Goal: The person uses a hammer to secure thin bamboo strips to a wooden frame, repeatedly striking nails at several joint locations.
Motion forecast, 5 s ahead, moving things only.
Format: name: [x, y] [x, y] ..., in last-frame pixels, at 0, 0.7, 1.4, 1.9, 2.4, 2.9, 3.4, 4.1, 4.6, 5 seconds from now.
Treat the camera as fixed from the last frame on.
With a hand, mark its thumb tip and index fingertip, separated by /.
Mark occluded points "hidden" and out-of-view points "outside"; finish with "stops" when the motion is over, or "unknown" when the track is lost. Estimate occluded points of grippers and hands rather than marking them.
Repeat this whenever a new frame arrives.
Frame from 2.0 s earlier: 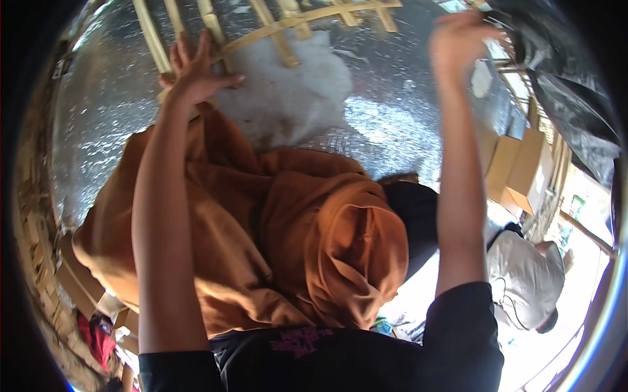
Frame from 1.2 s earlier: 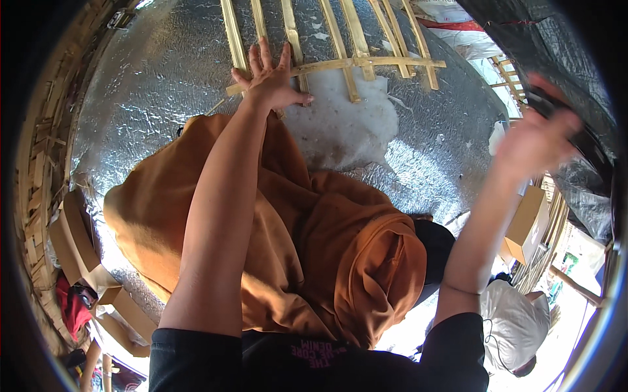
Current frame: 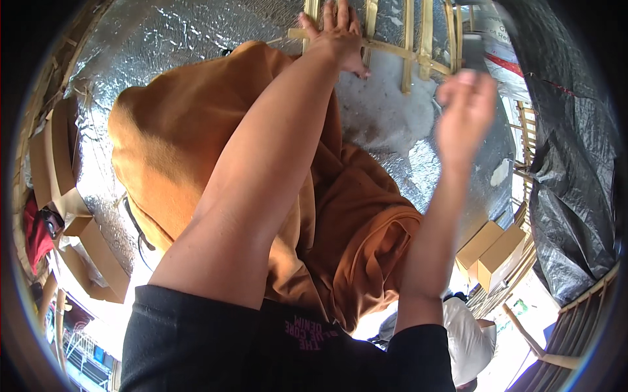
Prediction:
black multi-tool claw hammer: [473, 57] [524, 119] [607, 200] [566, 128] [611, 218] [554, 112] [483, 157] [478, 158] [483, 162] [486, 161]
bamboo slat frame: [404, 18] [402, 25] [404, 30] [405, 26] [404, 18] [407, 23] [411, 13] outside outside outside
left hand: [358, 62]/[356, 14] [350, 69]/[342, 9] [355, 69]/[345, 8] [353, 70]/[343, 10] [353, 70]/[344, 9] [356, 70]/[346, 8] [355, 69]/[342, 7] [353, 27]/outside [399, 55]/[398, 27] [397, 63]/[399, 28]
right hand: [469, 79]/[459, 86] [508, 106]/[506, 112] [604, 169]/[591, 159] [558, 126]/[548, 131] [602, 172]/[603, 178] [557, 117]/[546, 110] [480, 153]/[470, 155] [484, 145]/[481, 153] [492, 151]/[488, 155] [493, 148]/[490, 154]

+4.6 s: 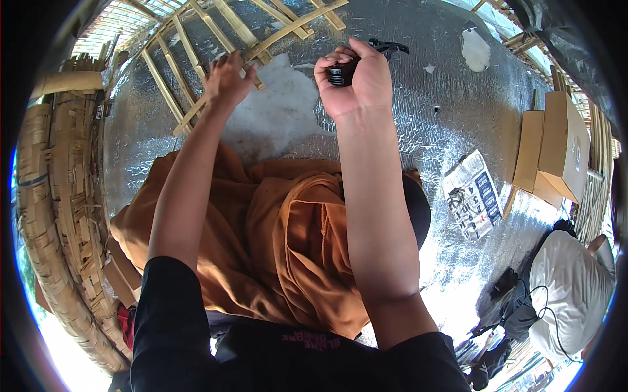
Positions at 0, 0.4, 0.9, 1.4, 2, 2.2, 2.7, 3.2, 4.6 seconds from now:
black multi-tool claw hammer: [361, 61] [360, 55] [362, 59] [373, 61] [382, 64] [382, 64] [380, 65] [382, 65] [419, 72]
bamboo slat frame: [211, 26] [211, 23] [209, 24] [204, 30] [202, 37] [203, 35] [205, 38] [203, 39] [235, 60]
left hand: [253, 68]/[235, 53] [265, 70]/[242, 49] [251, 71]/[240, 54] [233, 85]/[223, 67] [231, 88]/[221, 71] [231, 89]/[223, 72] [234, 92]/[226, 75] [235, 94]/[227, 77] [246, 143]/[241, 121]
right hand: [353, 41]/[351, 49] [349, 37]/[348, 47] [351, 40]/[354, 52] [365, 42]/[367, 49] [375, 43]/[377, 50] [376, 43]/[378, 51] [375, 43]/[377, 52] [377, 45]/[380, 53] [423, 53]/[425, 59]

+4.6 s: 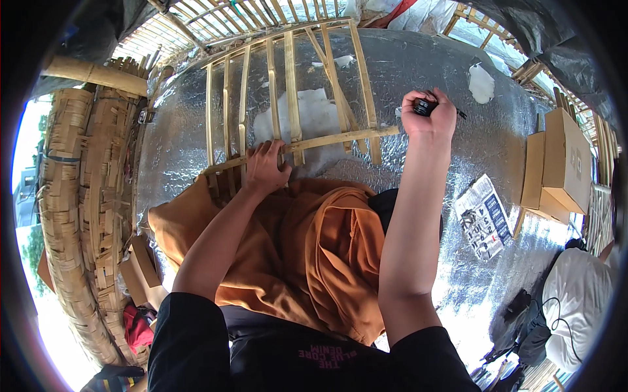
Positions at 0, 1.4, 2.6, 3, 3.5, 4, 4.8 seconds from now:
black multi-tool claw hammer: [430, 106] [425, 107] [412, 109] [409, 111] [400, 112] [399, 108] [398, 108]
left hand: [283, 163]/[280, 143] [260, 209]/[246, 180] [284, 205]/[284, 188] [273, 205]/[269, 197] [254, 197]/[248, 192] [258, 205]/[252, 201] [289, 214]/[290, 211]
right hand: [432, 90]/[434, 95] [425, 91]/[425, 94] [397, 99]/[398, 106] [393, 97]/[393, 102] [384, 96]/[384, 102] [384, 91]/[385, 99] [384, 97]/[384, 102]

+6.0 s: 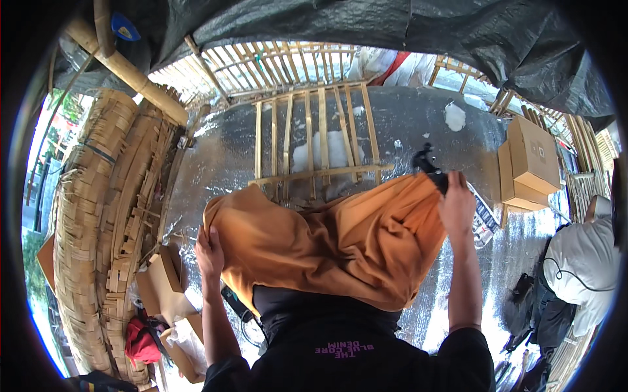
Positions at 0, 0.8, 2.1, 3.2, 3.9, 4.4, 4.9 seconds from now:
black multi-tool claw hammer: [434, 173] [473, 218] [368, 100] [358, 104] stops
orange-brown hoodie: [322, 247] [328, 242] [341, 249] stops
left hand: [213, 228]/[205, 225] [212, 251]/[192, 241] [349, 83]/[346, 82] [343, 83]/[343, 78] [346, 83]/[347, 76] stops
right hand: [443, 195]/[449, 179] [468, 226]/[474, 224] [367, 106]/[374, 106] [362, 109]/[369, 105] stops

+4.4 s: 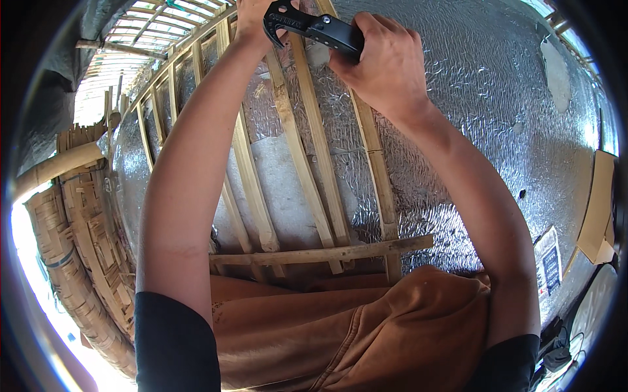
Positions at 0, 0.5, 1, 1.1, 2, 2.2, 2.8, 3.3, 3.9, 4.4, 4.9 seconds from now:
black multi-tool claw hammer: [326, 31] [326, 33] [326, 34] [330, 33] [421, 5] [413, 1] [351, 54] [447, 17] [460, 23] [444, 33] [359, 47]
bamboo slat frame: [244, 132] [245, 133] [245, 130] [245, 129] [252, 131] [252, 131] [252, 131] [225, 121] [160, 110] [105, 118] [115, 127]
left hand: outside outside outside outside [285, 2]/outside [301, 48]/[254, 48] [233, 116]/[204, 108] [198, 107]/[194, 103] [134, 87]/[127, 81] [81, 106]/[80, 99] [91, 108]/[87, 101]
right hand: [343, 45]/[361, 40] [342, 49]/[361, 43] [343, 51]/[360, 42] [342, 49]/[361, 42] [383, 5]/[396, 27] [377, 4]/[393, 25] [341, 70]/[382, 78] [411, 32]/[437, 59] [430, 33]/[448, 52] [418, 44]/[437, 61] [325, 70]/[344, 72]

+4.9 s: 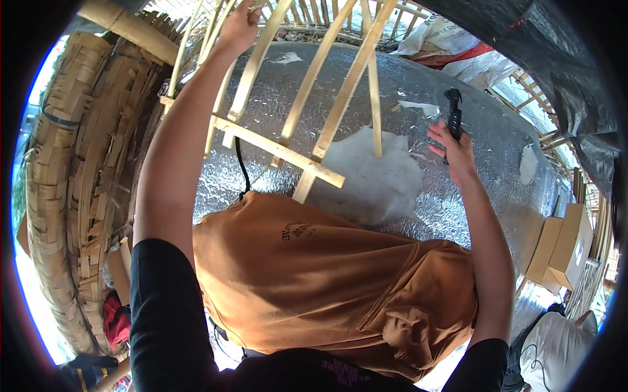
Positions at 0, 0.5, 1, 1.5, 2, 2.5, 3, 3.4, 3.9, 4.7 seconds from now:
black multi-tool claw hammer: [454, 120] [410, 100] [371, 95] [351, 128] [367, 99] [347, 142] [359, 166] [397, 215] [407, 233] [454, 201]
bamboo slat frame: [265, 47] [280, 51] [301, 46] [329, 77] [359, 56] [354, 97] [345, 107] [344, 108] stops
left hand: [257, 15]/[251, 7] [266, 29]/[268, 11] [289, 15]/[293, 3] [334, 51]/[333, 43] [354, 22]/[359, 19] [360, 74]/[366, 67] [349, 87]/[355, 78] [347, 88]/[353, 81] [345, 93]/[348, 82] [375, 199]/[389, 189]
right hand: [442, 121]/[437, 125] [401, 91]/[389, 98] [369, 78]/[358, 94] [354, 115]/[331, 105] [373, 86]/[344, 74] [350, 133]/[342, 133] [342, 176]/[340, 179] [401, 231]/[409, 237] [411, 250]/[410, 235] [454, 219]/[456, 207]

